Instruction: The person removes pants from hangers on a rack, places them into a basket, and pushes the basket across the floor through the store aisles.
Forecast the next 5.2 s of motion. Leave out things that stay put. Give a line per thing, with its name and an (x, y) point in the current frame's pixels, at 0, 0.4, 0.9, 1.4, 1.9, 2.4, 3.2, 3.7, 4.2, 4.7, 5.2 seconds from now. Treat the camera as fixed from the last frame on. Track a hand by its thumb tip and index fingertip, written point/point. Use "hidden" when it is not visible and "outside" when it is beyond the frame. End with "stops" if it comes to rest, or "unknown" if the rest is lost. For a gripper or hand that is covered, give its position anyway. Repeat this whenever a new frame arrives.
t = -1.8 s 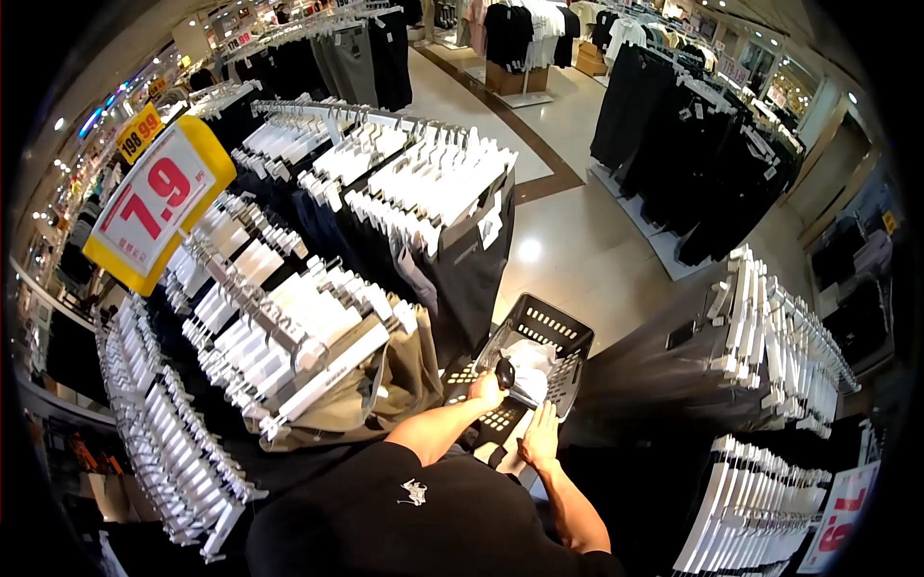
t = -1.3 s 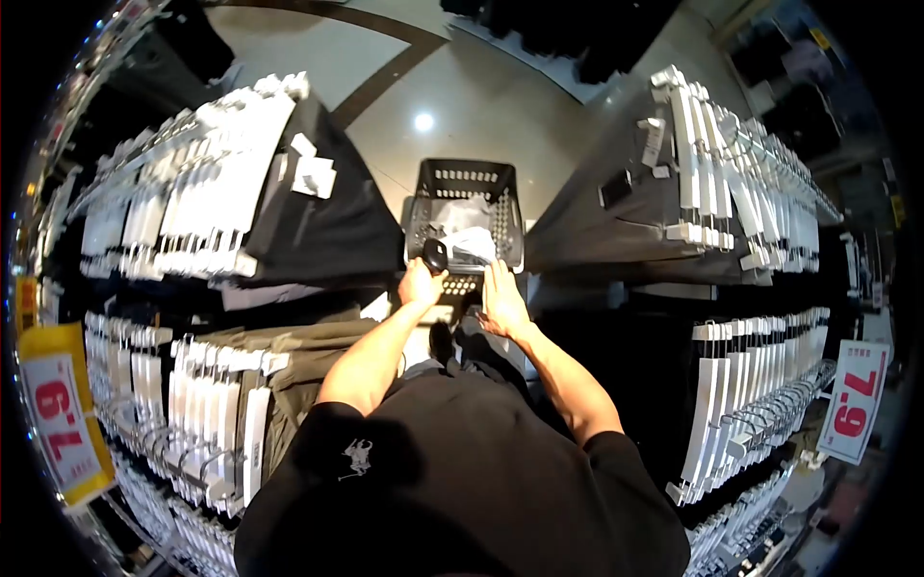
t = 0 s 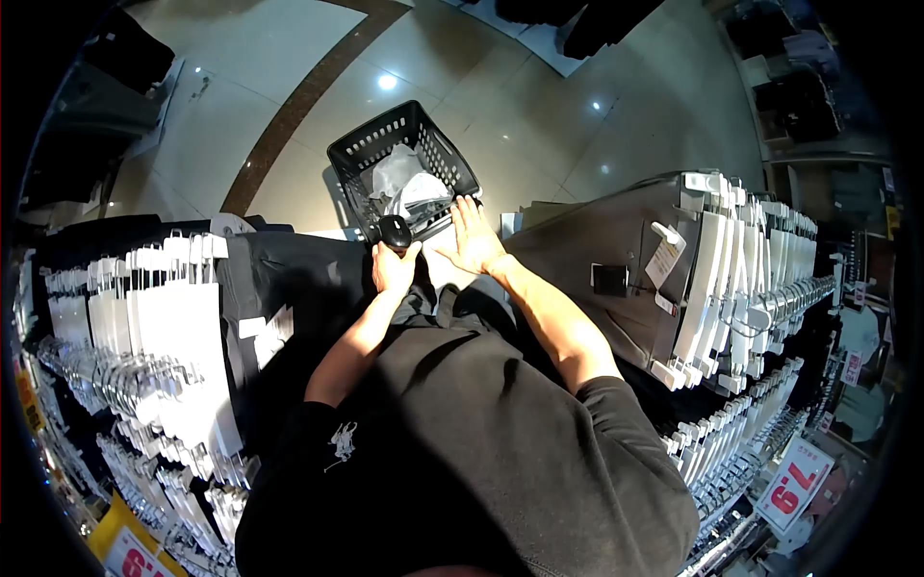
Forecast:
black plastic shopping basket: (403, 173) (378, 144) (333, 134) (363, 112) (380, 102) (382, 102) (369, 113) (378, 100) (372, 98) (353, 104) (352, 97)
small black handheld device: (394, 232) (382, 206) (364, 184) (362, 190) (365, 173) (365, 170) (360, 169) (356, 144) (345, 143) (336, 155) (357, 151)
left hand: (418, 247)/(392, 246) (406, 217)/(382, 218) (385, 185)/(368, 195) (380, 192)/(364, 195) (382, 182)/(372, 183) (384, 178)/(374, 178) (380, 177)/(370, 181) (376, 153)/(369, 157) (365, 154)/(357, 159) (348, 163)/(340, 170) (379, 150)/(367, 164)
right hand: (435, 248)/(457, 205) (418, 206)/(436, 161) (396, 167)/(395, 124) (398, 174)/(399, 124) (404, 160)/(401, 117) (404, 146)/(402, 114) (477, 186)/(488, 176) (564, 243)/(583, 251) (523, 200)/(525, 207) (591, 193)/(605, 198) (524, 117)/(526, 122)

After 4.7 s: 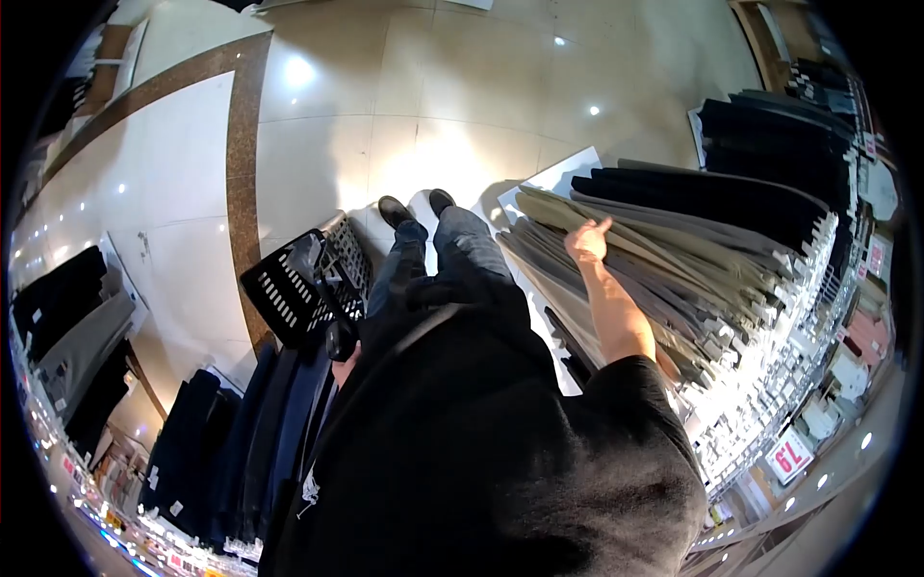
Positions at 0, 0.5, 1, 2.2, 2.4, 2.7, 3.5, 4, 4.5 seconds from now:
black plastic shopping basket: (308, 280) (304, 285) (299, 344) (257, 375) (256, 380) (247, 385) (203, 372) (184, 376) (176, 397)
small black handheld device: (339, 340) (356, 336) (346, 342) (373, 347) (386, 343) (386, 339) (331, 353) (296, 370) (192, 403)
left hand: (355, 342)/(353, 349) (372, 326)/(371, 337) (358, 329)/(358, 343) (373, 336)/(382, 344) (382, 331)/(391, 335) (380, 326)/(384, 329) (325, 337)/(333, 338) (290, 358)/(300, 362) (195, 398)/(195, 412)
right hand: (579, 230)/(593, 220) (471, 176)/(475, 173) (335, 298)/(311, 286) (280, 345)/(269, 334) (275, 352)/(264, 339) (264, 357)/(255, 343) (223, 353)/(220, 342) (201, 361)/(197, 346) (183, 368)/(180, 355)

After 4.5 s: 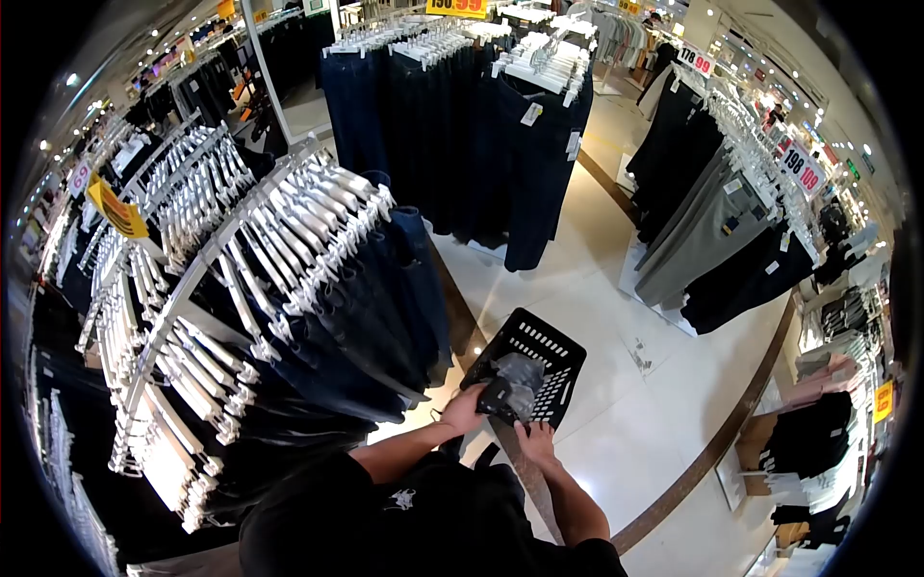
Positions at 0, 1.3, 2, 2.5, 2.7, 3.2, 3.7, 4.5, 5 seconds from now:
black plastic shopping basket: (525, 375) (569, 299) (576, 258) (582, 238) (580, 240) (580, 236) (580, 228) stops
small black handheld device: (494, 398) (547, 318) (568, 279) (550, 261) (521, 284) (472, 347) (468, 346) (466, 341) (474, 331)
left hand: (488, 412)/(489, 384) (550, 334)/(538, 321) (567, 290)/(560, 282) (555, 273)/(549, 268) (530, 295)/(518, 293) (490, 350)/(483, 361) (486, 347)/(477, 354) (485, 345)/(472, 357) (493, 337)/(476, 346)
right hand: (516, 426)/(526, 425) (563, 342)/(573, 348) (583, 302)/(592, 308) (594, 271)/(601, 276) (586, 266)/(588, 265) (565, 262)/(573, 256) (569, 255)/(577, 252) (570, 258)/(578, 257) (569, 258)/(579, 259)

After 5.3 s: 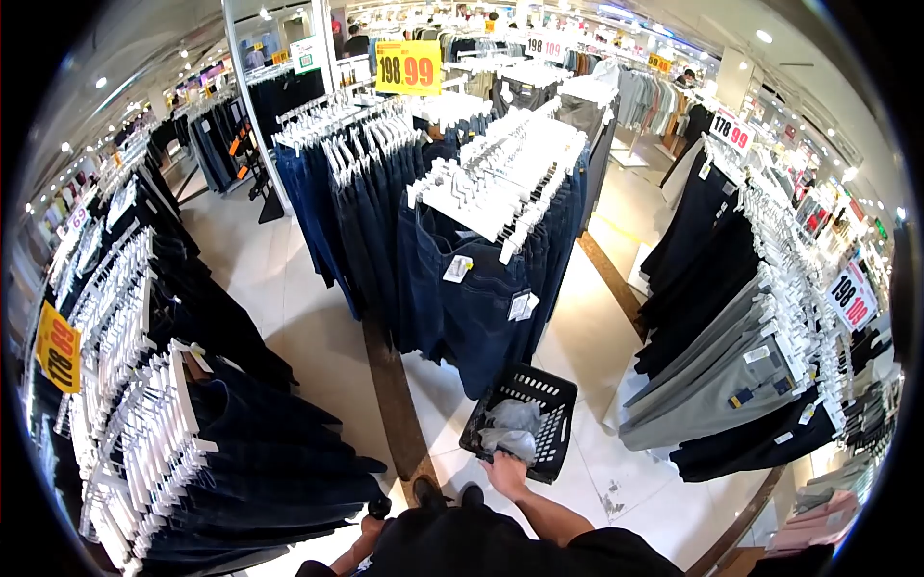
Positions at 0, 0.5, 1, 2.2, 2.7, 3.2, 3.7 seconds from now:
black plastic shopping basket: (521, 421) (529, 403) (537, 379) (557, 361) (551, 359) (533, 306) (533, 306)
small black handheld device: (378, 506) (388, 494) (381, 457) (384, 397) (369, 396) (357, 394) (358, 399)
left hand: (393, 517)/(378, 518) (401, 508)/(384, 506) (391, 470)/(378, 468) (392, 410)/(379, 409) (377, 405)/(367, 405) (372, 408)/(362, 407) (366, 412)/(358, 410)
right hand: (481, 462)/(498, 461) (488, 445)/(504, 444) (494, 424)/(513, 425) (515, 419)/(524, 413) (517, 418)/(526, 413) (548, 326)/(552, 326) (529, 171)/(540, 164)

